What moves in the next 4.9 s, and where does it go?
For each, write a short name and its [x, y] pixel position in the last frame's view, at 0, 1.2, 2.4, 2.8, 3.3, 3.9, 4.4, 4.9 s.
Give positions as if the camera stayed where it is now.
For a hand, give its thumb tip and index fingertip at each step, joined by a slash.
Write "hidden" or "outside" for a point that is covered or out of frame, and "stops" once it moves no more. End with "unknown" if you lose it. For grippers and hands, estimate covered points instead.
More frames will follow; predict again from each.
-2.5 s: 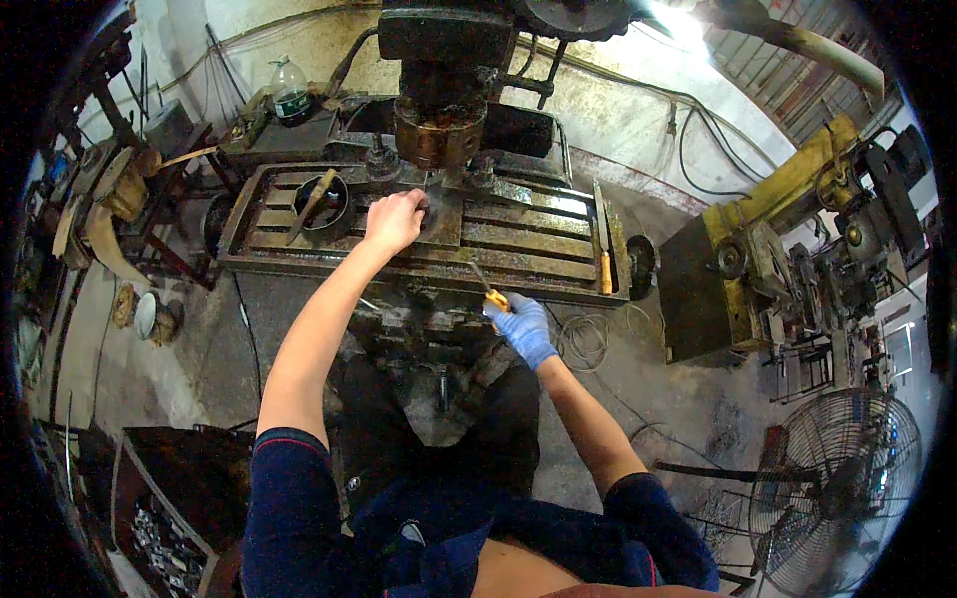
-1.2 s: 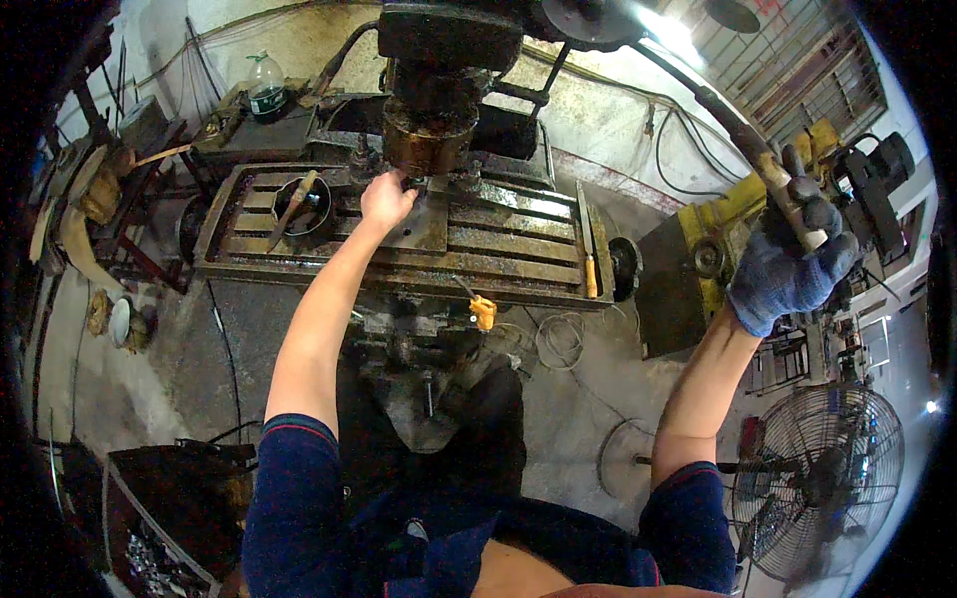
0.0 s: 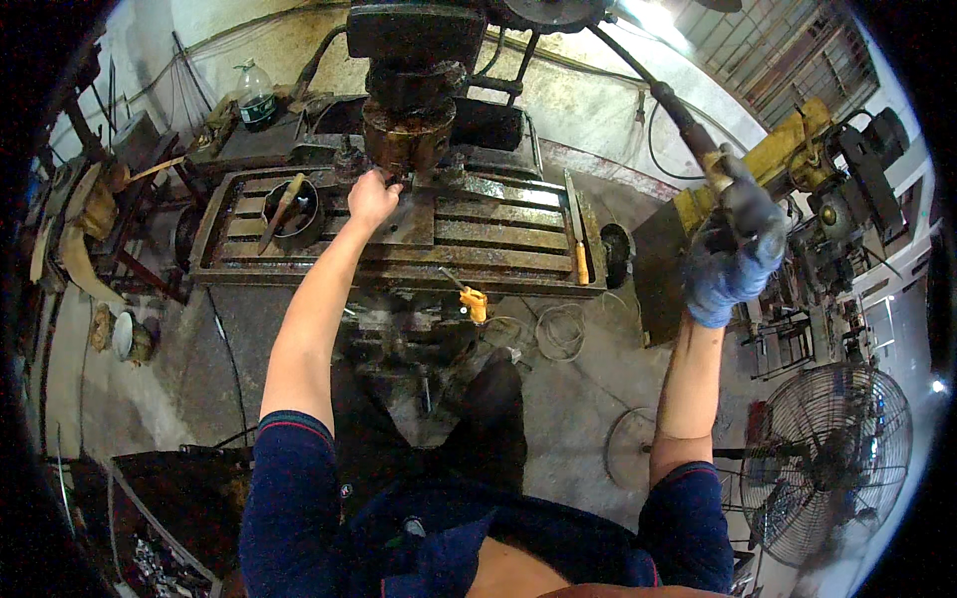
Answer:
long drill press feed lever: [692, 132] [682, 121] [662, 141] [649, 142] [655, 142] [685, 125] [746, 80] [748, 45]
wooden-handled oil brush: [281, 212] [269, 210] [381, 195] [366, 210] [378, 207] [397, 199] [386, 189] [292, 186]
left hand: [398, 188]/[385, 183] [260, 237]/[261, 216] [361, 214]/[362, 204] [336, 233]/[343, 220] [350, 230]/[356, 218] [371, 214]/[375, 209] [364, 203]/[363, 197] [277, 213]/[275, 200]
right hand: [773, 225]/[739, 226] [765, 217]/[735, 199] [734, 238]/[699, 213] [711, 244]/[676, 233] [719, 248]/[686, 233] [775, 221]/[730, 194] [811, 119]/[815, 100] [620, 268]/[624, 250]

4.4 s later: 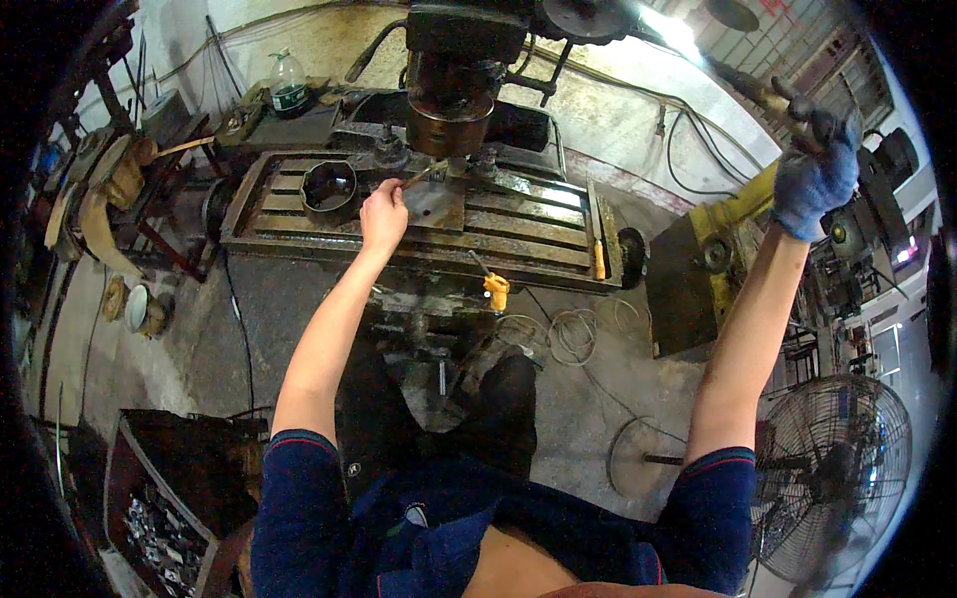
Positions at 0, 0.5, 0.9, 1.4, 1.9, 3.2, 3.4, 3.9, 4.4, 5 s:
yellow air blow gun: [495, 287] [495, 287] [494, 284] [548, 265] [467, 210] [396, 389] [411, 377] [437, 373] [439, 366] [462, 356]
long drill press feed lever: [752, 90] [787, 65] stops
wooden-handled oil brush: [420, 176] [331, 166] [317, 182] stops
small metal block: hidden hidden hidden hidden hidden hidden hidden hidden [139, 473] [325, 287]
left hand: [399, 187]/[398, 182] [316, 189]/[314, 177] [312, 210]/[306, 196] [268, 208]/[263, 194] [245, 250]/[245, 230] [140, 443]/[136, 418] [152, 514]/[140, 497] [177, 480]/[176, 478] [144, 480]/[138, 476] [306, 296]/[317, 273]
right hand: [809, 124]/[812, 106] [637, 257]/[641, 242] [495, 303]/[497, 295] [514, 287]/[541, 259] [471, 235]/[489, 234] [425, 404]/[431, 387] [436, 393]/[443, 379] [455, 395]/[471, 381] [452, 392]/[461, 377] [465, 389]/[475, 370]

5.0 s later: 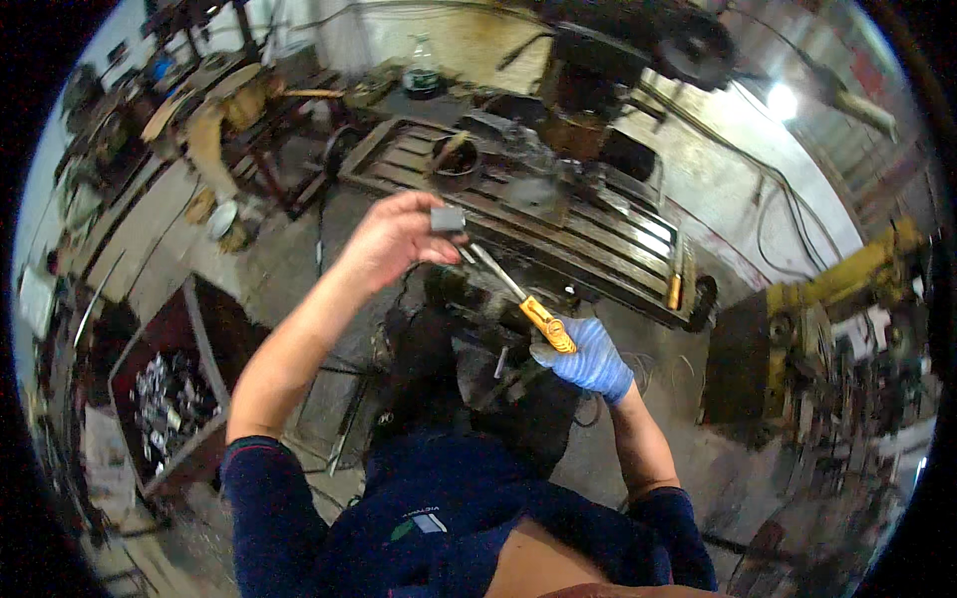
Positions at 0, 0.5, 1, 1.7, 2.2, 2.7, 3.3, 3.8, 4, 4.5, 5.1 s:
yellow air blow gun: [543, 318] [591, 327] [602, 278] [585, 279] [578, 292] stops
long drill press feed lever: [849, 102] [849, 102] [849, 102] [849, 102] [849, 102] [849, 102] [813, 85] [776, 155] [779, 148] [766, 160] [766, 166]
small metal block: [446, 220] [502, 251] [490, 237] [547, 187] [539, 180] [553, 174] [552, 172] [551, 174] [550, 174] [548, 173] [556, 174]
left hand: [428, 221]/[442, 207] [490, 253]/[499, 244] [476, 229]/[485, 228] [525, 196]/[545, 190] [527, 191]/[535, 181] [548, 186]/[548, 177] [548, 180]/[538, 167] [549, 180]/[536, 169] [548, 179]/[535, 170] [546, 181]/[534, 170] [441, 171]/[443, 153]
right hand: [534, 351]/[545, 343] [582, 354]/[592, 359] [592, 300]/[613, 312] [571, 291]/[574, 286] [588, 325]/[597, 320] [648, 358]/[645, 357] unknown

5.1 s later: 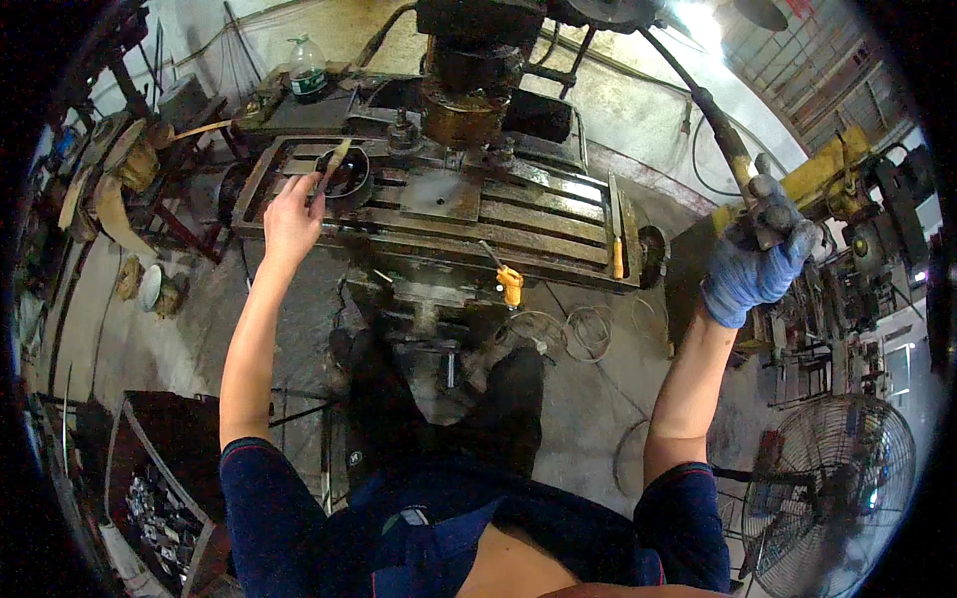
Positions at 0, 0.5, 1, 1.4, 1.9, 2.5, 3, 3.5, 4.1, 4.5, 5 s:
yellow air blow gun: [508, 283] [508, 283] [508, 283] [508, 283] [508, 283] [508, 283] [508, 283] [508, 283] [508, 283] [512, 273] [519, 254]
long drill press feed lever: [719, 126] [723, 133] [726, 157] [721, 154] [721, 165] [724, 173] [728, 154] [754, 117] [808, 85] stops
small metal block: hidden hidden hidden hidden hidden hidden hidden hidden [118, 468] [108, 249] [376, 281]
left hand: [323, 197]/[319, 176] [322, 207]/[309, 170] [314, 214]/[300, 175] [258, 228]/[252, 192] [149, 306]/[142, 274] [131, 435]/[118, 414] [154, 476]/[138, 457] [162, 468]/[157, 460] [125, 458]/[118, 457] [89, 259]/[102, 249] [356, 271]/[360, 277]
right hand: [808, 230]/[773, 208] [798, 226]/[771, 209] [790, 220]/[761, 207] [761, 233]/[733, 218] [747, 253]/[712, 231] [740, 230]/[741, 214] [783, 201]/[771, 174] [807, 171]/[798, 139] [630, 272]/[626, 267] [496, 286]/[500, 287] [517, 279]/[537, 264]

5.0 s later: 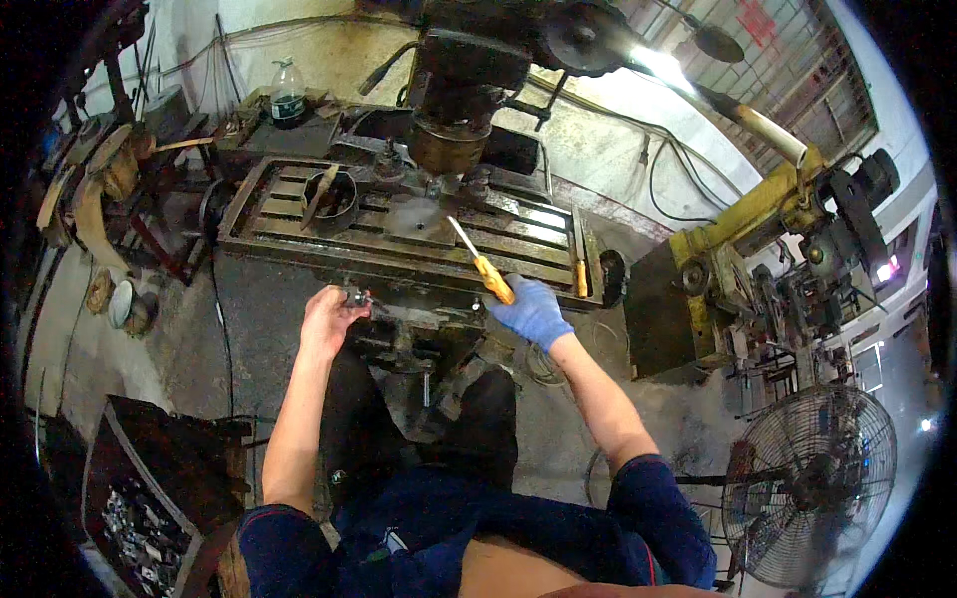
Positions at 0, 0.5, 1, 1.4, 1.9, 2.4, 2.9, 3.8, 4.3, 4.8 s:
yellow air blow gun: [490, 275] [461, 236] [479, 348] [496, 274] [483, 301] stops
long drill press feed lever: [736, 111] [736, 111] [736, 111] [736, 111] [736, 111] [736, 111] [736, 111] [664, 139] [675, 137] [672, 136]
small metal block: [357, 299] [322, 315] [397, 316] [396, 297] [418, 203] [429, 193] stops
left hand: [339, 289]/[342, 295] [312, 309]/[310, 313] [386, 304]/[380, 307] [390, 287]/[384, 291] [415, 218]/[413, 210] [425, 205]/[426, 195] [428, 196]/[417, 183] [426, 193]/[412, 185] stops
right hand: [489, 298]/[506, 285] [461, 262]/[484, 264] [484, 370]/[507, 365] [487, 305]/[489, 300] [501, 319]/[506, 315] [563, 362]/[563, 363] [625, 297]/[625, 293] [754, 233]/[728, 223] [763, 212]/[736, 196] [762, 205]/[735, 207]

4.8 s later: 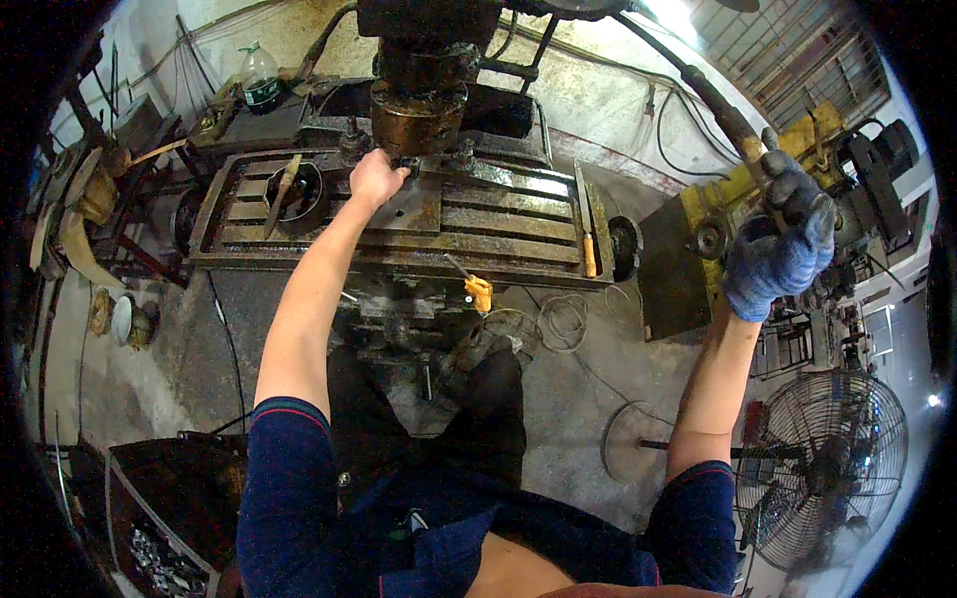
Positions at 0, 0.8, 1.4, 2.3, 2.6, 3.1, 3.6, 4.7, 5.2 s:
long drill press feed lever: [725, 112] [709, 133] [709, 130] [714, 133] [716, 132] [698, 142] [682, 148] [728, 139] hidden
wooden-handled oil brush: [283, 193] [283, 193] [283, 183] [352, 178] [377, 162] [390, 175] [397, 189] [395, 183] [404, 170]
left hand: [405, 171]/[384, 169] [407, 173]/[385, 175] [289, 200]/[278, 173] [330, 194]/[331, 191] [367, 172]/[366, 170] [372, 183]/[370, 178] [370, 203]/[372, 200] [369, 205]/[370, 196] [380, 186]/[379, 181]
right hand: [820, 205]/[784, 201] [776, 234]/[750, 214] [775, 237]/[750, 205] [779, 230]/[746, 208] [781, 234]/[745, 206] [757, 242]/[726, 215] [729, 259]/[697, 232] [772, 205]/[762, 175] [865, 160]/[825, 140]

